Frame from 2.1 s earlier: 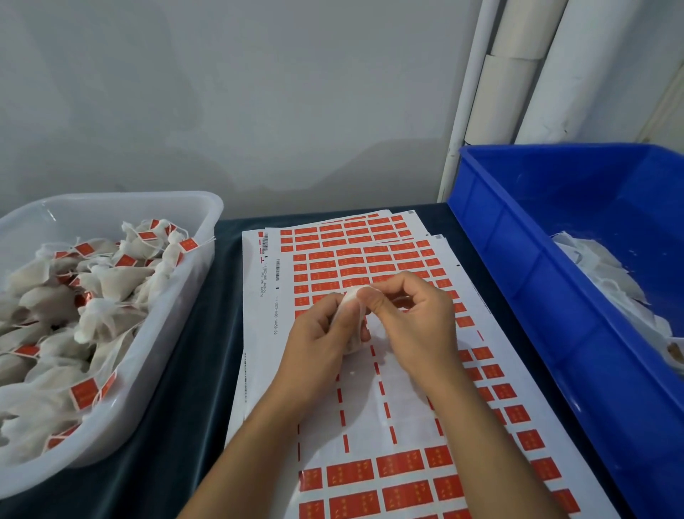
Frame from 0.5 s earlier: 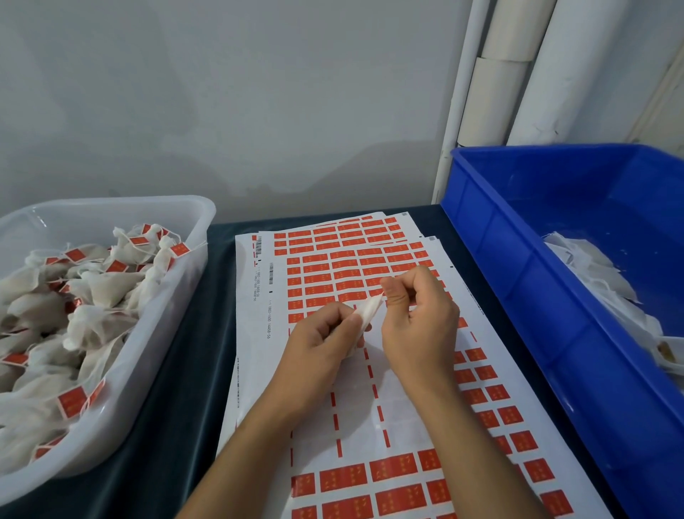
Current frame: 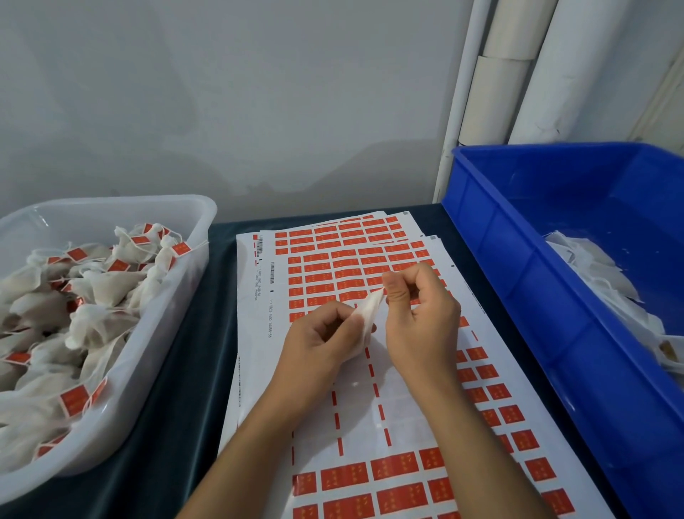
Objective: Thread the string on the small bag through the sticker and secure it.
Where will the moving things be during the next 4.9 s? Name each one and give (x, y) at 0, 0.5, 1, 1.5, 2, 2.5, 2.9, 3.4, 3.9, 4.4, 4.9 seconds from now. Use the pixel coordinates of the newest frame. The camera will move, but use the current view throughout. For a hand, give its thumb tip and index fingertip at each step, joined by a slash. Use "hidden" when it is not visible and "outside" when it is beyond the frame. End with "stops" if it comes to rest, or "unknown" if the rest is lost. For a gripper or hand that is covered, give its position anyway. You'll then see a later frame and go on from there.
small white bag with string: (363, 318) (362, 319) (361, 317) (352, 322) (330, 311) (345, 325) (343, 328) (343, 329) (340, 328) (346, 326) (341, 317)
left hand: (366, 312)/(370, 330) (358, 310)/(366, 321) (358, 307)/(374, 323) (350, 311)/(363, 342) (324, 285)/(346, 284) (366, 320)/(369, 337) (360, 320)/(365, 333) (361, 322)/(364, 328) (353, 318)/(361, 325) (357, 317)/(370, 322) (350, 303)/(357, 303)
right hand: (387, 273)/(390, 281) (385, 273)/(389, 278) (381, 276)/(385, 280) (383, 276)/(384, 283) (346, 301)/(346, 304) (356, 286)/(359, 303) (358, 287)/(361, 309) (359, 287)/(362, 307) (357, 289)/(361, 307) (358, 289)/(361, 301) (354, 291)/(353, 301)

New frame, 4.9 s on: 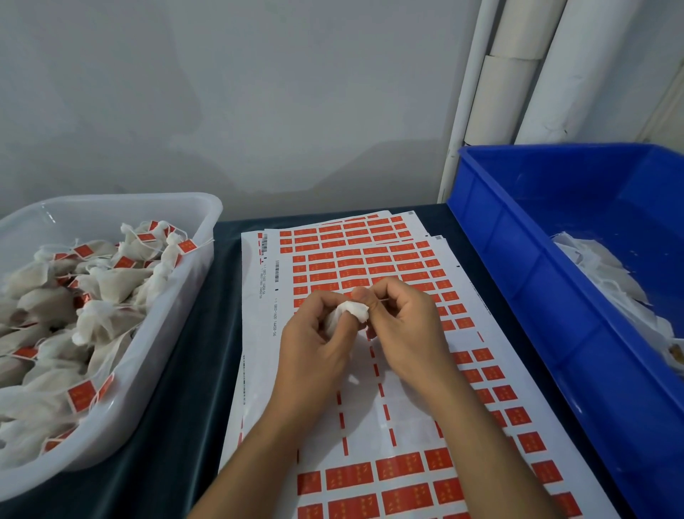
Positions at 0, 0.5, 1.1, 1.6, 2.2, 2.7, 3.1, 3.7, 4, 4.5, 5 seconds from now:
small white bag with string: (346, 316) (340, 312) (341, 318) (334, 318) (328, 324) (328, 335) (335, 329) (346, 336) (348, 340) (342, 341) (335, 339)
left hand: (355, 302)/(363, 302) (346, 299)/(355, 307) (353, 299)/(364, 328) (343, 293)/(357, 326) (342, 303)/(350, 325) (344, 300)/(352, 318) (345, 301)/(361, 308) (357, 314)/(372, 323) (356, 315)/(371, 314) (346, 304)/(355, 302) (342, 302)/(353, 300)
right hand: (360, 289)/(358, 300) (353, 296)/(348, 304) (353, 295)/(354, 302) (349, 298)/(349, 293) (342, 310)/(344, 302) (353, 297)/(357, 296) (368, 286)/(370, 288) (404, 273)/(412, 277) (395, 272)/(401, 273) (387, 277)/(383, 281) (351, 302)/(350, 304)

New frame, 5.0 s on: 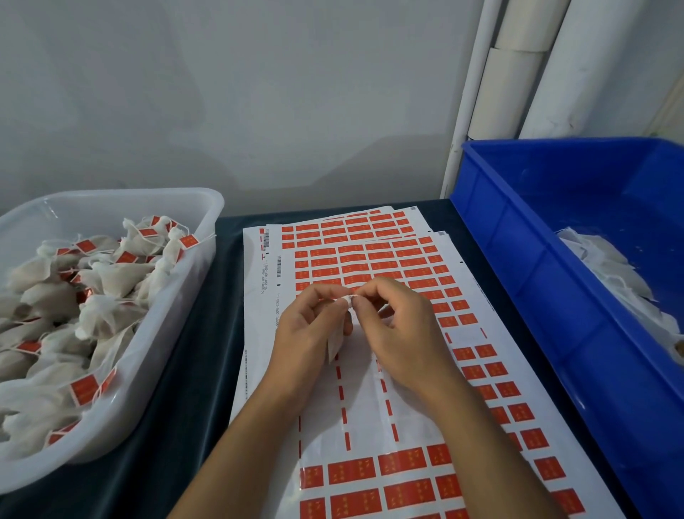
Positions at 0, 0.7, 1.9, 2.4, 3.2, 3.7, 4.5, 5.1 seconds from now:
small white bag with string: (337, 334) (335, 321) (346, 347) (349, 351) stops
red sticker label: hidden hidden (404, 298) (402, 298) (402, 299) (405, 299) (411, 300) (430, 280)
left hand: (344, 297)/(355, 295) (355, 297)/(367, 304) (345, 295)/(352, 304) stops
right hand: (354, 297)/(352, 299) (360, 298)/(368, 300) (380, 302)/(417, 286) (382, 301)/(413, 290) (389, 294)/(414, 293) (391, 291)/(412, 291) (397, 287)/(413, 290) (439, 271)/(439, 279)

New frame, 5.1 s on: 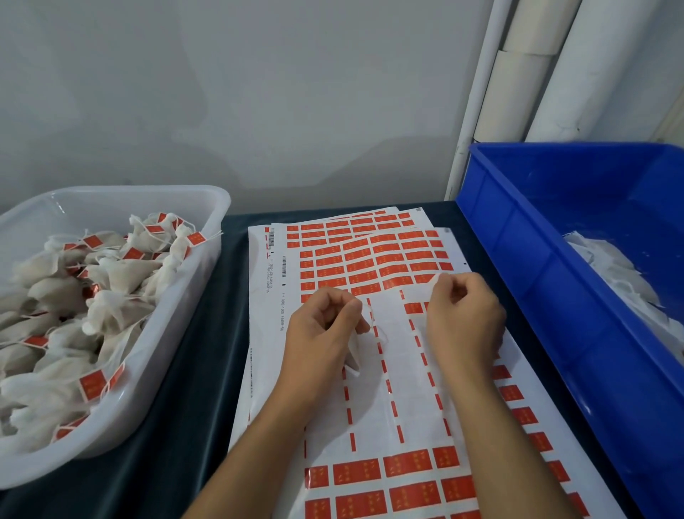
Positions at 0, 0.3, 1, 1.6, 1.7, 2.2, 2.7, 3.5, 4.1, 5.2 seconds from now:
small white bag with string: (353, 354) (354, 352) (348, 343) (342, 348) (342, 348) (340, 326) (339, 339) (338, 360) hidden hidden
red sticker label: (436, 281) (443, 279) (414, 259) (361, 264) (363, 264) (375, 263) (410, 255) (396, 273) (368, 290) (364, 292)
left hand: (354, 297)/(362, 306) (352, 295)/(358, 302) (339, 293)/(350, 302) (341, 288)/(353, 299) (343, 288)/(354, 299) (360, 300)/(367, 312) (350, 292)/(361, 304) (345, 289)/(358, 302) (345, 291)/(361, 299) (350, 289)/(368, 297)
right hand: (445, 273)/(444, 281) (460, 266)/(455, 273) (422, 262)/(414, 264) (351, 301)/(363, 268) (355, 299)/(366, 268) (376, 287)/(376, 262) (406, 270)/(409, 256) (397, 269)/(400, 264) (370, 282)/(369, 280) (364, 282)/(367, 279)

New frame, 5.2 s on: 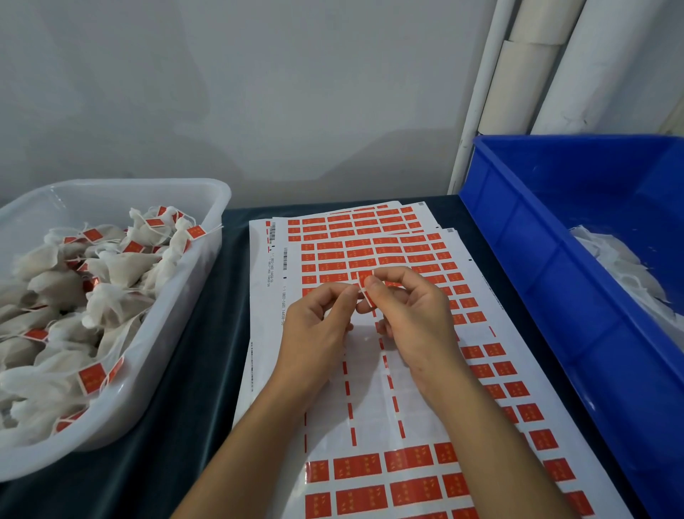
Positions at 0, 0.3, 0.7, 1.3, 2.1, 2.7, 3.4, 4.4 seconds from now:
red sticker label: (367, 286) (366, 286) (362, 284) (359, 286) (356, 292) (354, 293) (361, 295) (365, 291)
left hand: (352, 283)/(370, 291) (353, 283)/(370, 290) (356, 283)/(372, 294) (349, 282)/(360, 294) (351, 283)/(358, 296) (350, 281)/(356, 297) (350, 285)/(363, 294) (366, 295)/(365, 280)
right hand: (367, 276)/(369, 272) (366, 277)/(369, 272) (365, 279)/(368, 271) (385, 266)/(379, 260) (371, 276)/(371, 267) (375, 274)/(369, 277) (366, 282)/(363, 286) (366, 284)/(364, 288)

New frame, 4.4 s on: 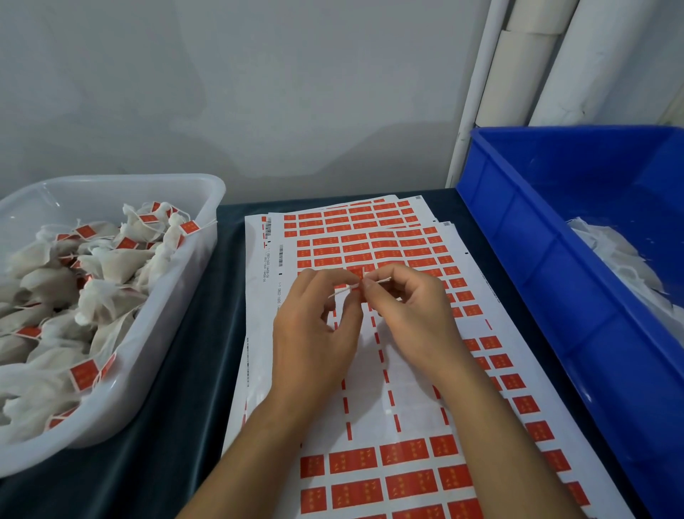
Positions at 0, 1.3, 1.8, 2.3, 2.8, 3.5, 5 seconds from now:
left hand: (361, 289)/(360, 274) (353, 289)/(355, 292) (350, 290)/(356, 293) (350, 291)/(355, 293) (350, 292)/(356, 295) (338, 288)/(349, 288) (349, 285)/(357, 295)

